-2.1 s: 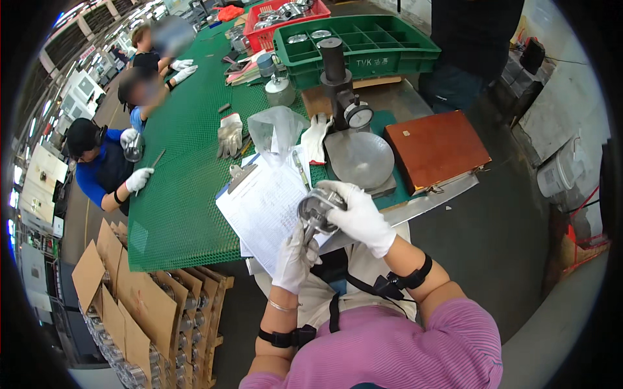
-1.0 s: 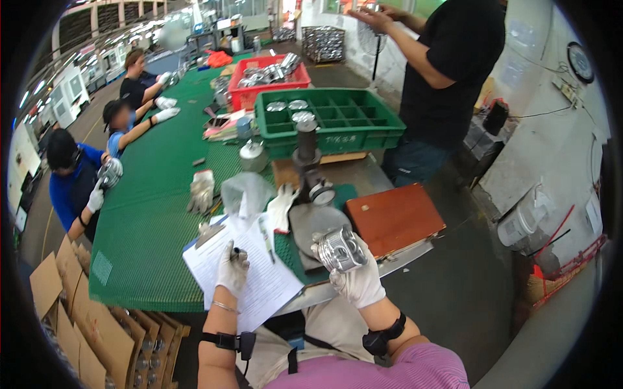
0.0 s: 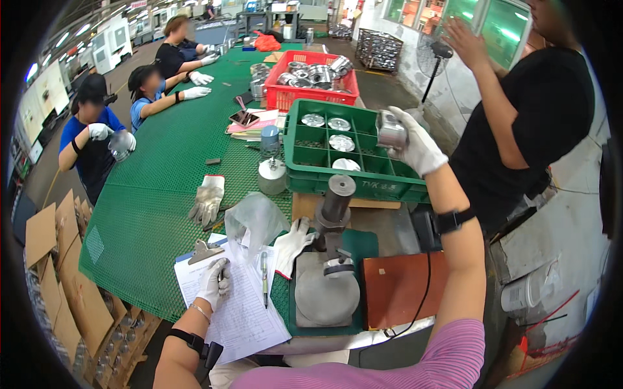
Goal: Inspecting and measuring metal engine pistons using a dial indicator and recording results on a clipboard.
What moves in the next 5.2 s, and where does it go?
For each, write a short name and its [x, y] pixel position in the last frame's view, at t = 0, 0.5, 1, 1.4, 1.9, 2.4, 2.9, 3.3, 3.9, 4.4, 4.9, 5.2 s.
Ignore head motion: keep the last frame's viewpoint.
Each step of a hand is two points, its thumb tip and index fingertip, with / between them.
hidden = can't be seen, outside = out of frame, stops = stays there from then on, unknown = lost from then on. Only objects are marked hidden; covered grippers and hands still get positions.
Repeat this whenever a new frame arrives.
silver metal piston: [391, 130] [314, 128] [309, 135] [311, 142] stops
silver metal piston: [342, 143] [342, 143] [342, 143] [342, 143] [337, 146] [340, 144] [341, 141] [375, 111] [407, 284] [280, 325] [242, 336] [225, 327]
steel cylindrical gauge pin: [220, 276] [224, 282] [224, 282] [224, 282] [223, 283] [224, 283] [225, 282] [225, 277] [244, 273] hidden hidden hidden
left hand: [223, 260]/[223, 265] [226, 265]/[229, 270] [225, 265]/[229, 271] [224, 264]/[229, 270] [223, 265]/[228, 271] [224, 265]/[228, 271] [225, 264]/[229, 269] [221, 257]/[228, 266] [243, 256]/[249, 260] [216, 281]/[228, 278] [232, 324]/[239, 326] [218, 317]/[230, 318]
right hand: [397, 108]/[386, 113] [310, 138]/[316, 118] [304, 149]/[310, 121] [331, 141]/[336, 133] [328, 147]/[321, 145] [331, 146]/[339, 140] [333, 145]/[346, 128] [376, 106]/[384, 96] [436, 256]/[391, 258] [309, 289]/[260, 301] [261, 309]/[242, 321] [240, 343]/[244, 333]

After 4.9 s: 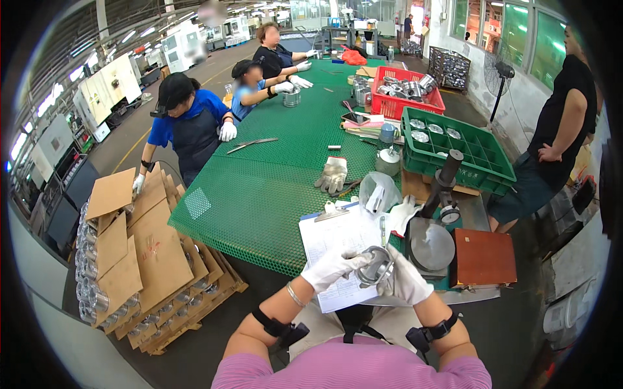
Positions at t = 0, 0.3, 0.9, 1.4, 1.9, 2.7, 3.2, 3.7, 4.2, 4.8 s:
silver metal piston: [374, 266] [355, 264] [357, 271] [362, 271] [356, 270] [358, 273] [359, 277] [353, 275] [340, 247] [352, 248]
left hand: [368, 256]/[367, 263] [346, 258]/[351, 264] [347, 264]/[352, 267] [359, 267]/[359, 274] [351, 273]/[344, 274] [352, 269]/[349, 279] [353, 275]/[348, 283] [353, 269]/[353, 280] [324, 243]/[341, 242] [335, 249]/[347, 242]
right hand: [392, 244]/[370, 259] [363, 280]/[369, 271] [353, 292]/[357, 271] [367, 272]/[369, 258] [368, 268]/[360, 260] [366, 269]/[358, 268] [363, 275]/[367, 283] [358, 274]/[359, 283] [349, 276]/[346, 271] [344, 274]/[346, 274]

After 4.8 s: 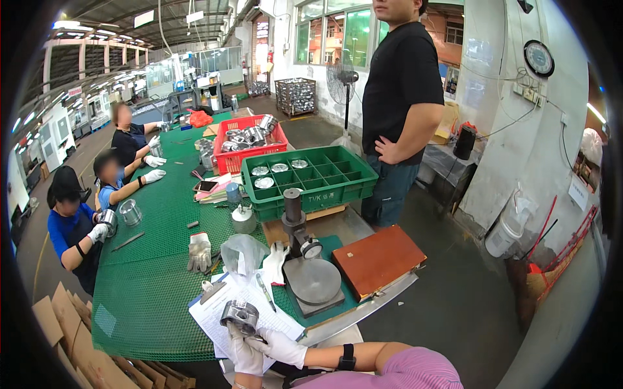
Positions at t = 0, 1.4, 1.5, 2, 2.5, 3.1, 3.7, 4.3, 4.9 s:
silver metal piston: [239, 316] [303, 289] [309, 287] [310, 286] [316, 283] [317, 281] [312, 284] [318, 282] [320, 281]
steel cylindrical gauge pin: [257, 336] [333, 288] [329, 287] [324, 286] [328, 285] [330, 282] [325, 288] [333, 285] [333, 284]
left hand: [225, 323]/[235, 312] [297, 277]/[298, 289] [303, 275]/[304, 287] [303, 275]/[299, 285] [326, 295]/[312, 273] [326, 291]/[310, 268] [323, 297]/[307, 272] [328, 293]/[312, 272] [327, 294]/[309, 268]
right hand: [248, 340]/[252, 338] [342, 287]/[336, 288] [334, 285]/[331, 286] [329, 284]/[326, 285] [335, 285]/[331, 282] [335, 280]/[331, 278] [331, 283]/[329, 286] [337, 280]/[341, 286] [338, 279]/[341, 285]

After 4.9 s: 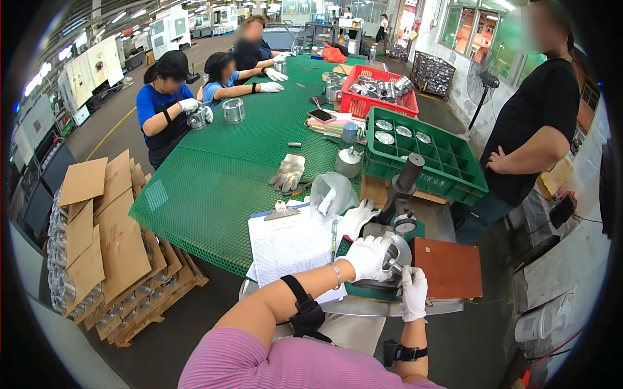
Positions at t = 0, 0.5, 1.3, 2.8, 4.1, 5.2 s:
silver metal piston: [389, 259] [389, 256] [388, 257] [383, 259] [369, 269] [340, 314]
steel cylindrical gauge pin: [398, 268] [397, 268] [396, 269] [415, 283] [378, 286] hidden
left hand: [387, 274]/[386, 241] [389, 274]/[387, 240] [387, 274]/[386, 241] [385, 276]/[383, 243] [370, 294]/[372, 251] [344, 333]/[339, 297]
right hand: [405, 267]/[403, 273] [405, 268]/[403, 273] [401, 269]/[401, 272] [431, 278]/[414, 281] [370, 288]/[371, 280] [346, 317]/[339, 317]

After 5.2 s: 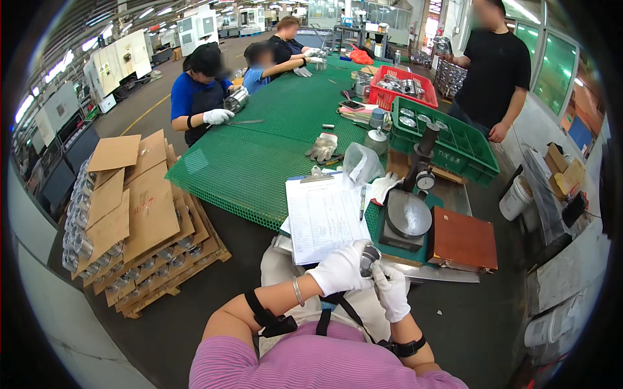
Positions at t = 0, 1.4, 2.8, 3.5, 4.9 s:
silver metal piston: [368, 261] [354, 262] [357, 264] [347, 261] [344, 252]
steel cylindrical gauge pin: hidden [358, 271] [355, 273] [353, 268] [383, 277]
left hand: [371, 280]/[367, 244] [363, 280]/[352, 239] [348, 257]/[356, 259] [348, 257]/[346, 266] [342, 244]/[342, 249]
right hand: [372, 265]/[366, 268] [360, 265]/[353, 271] [356, 276]/[355, 275] [352, 273]/[349, 272] [377, 282]/[375, 269]

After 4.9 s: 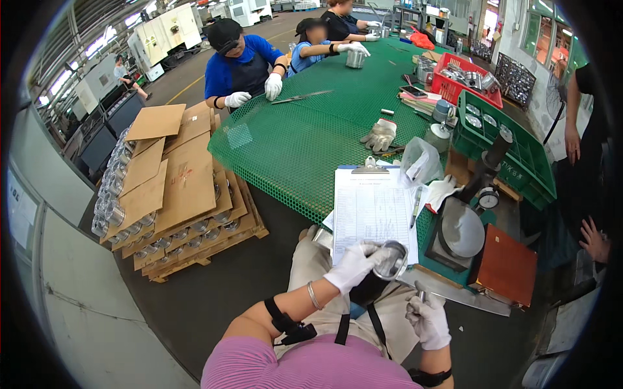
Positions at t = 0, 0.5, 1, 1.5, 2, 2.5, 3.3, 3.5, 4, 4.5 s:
silver metal piston: [389, 261] [446, 236] [456, 230] [467, 228] [470, 229] [462, 232] [463, 233] [466, 234] stops
steel cylindrical gauge pin: [422, 295] [440, 308] [475, 251] hidden hidden hidden hidden hidden hidden [474, 243]
left hand: [389, 253]/[388, 256] [444, 224]/[441, 232] [460, 218]/[452, 226] [467, 245]/[469, 218] stops
right hand: [414, 300]/[416, 283] [450, 300]/[437, 302] [484, 246]/[473, 251] [476, 232]/[474, 234] [483, 231]/[481, 238] [473, 231]/[474, 242] [473, 231]/[473, 244] [475, 233]/[476, 242] [476, 231]/[476, 240] [482, 240]/[476, 247]

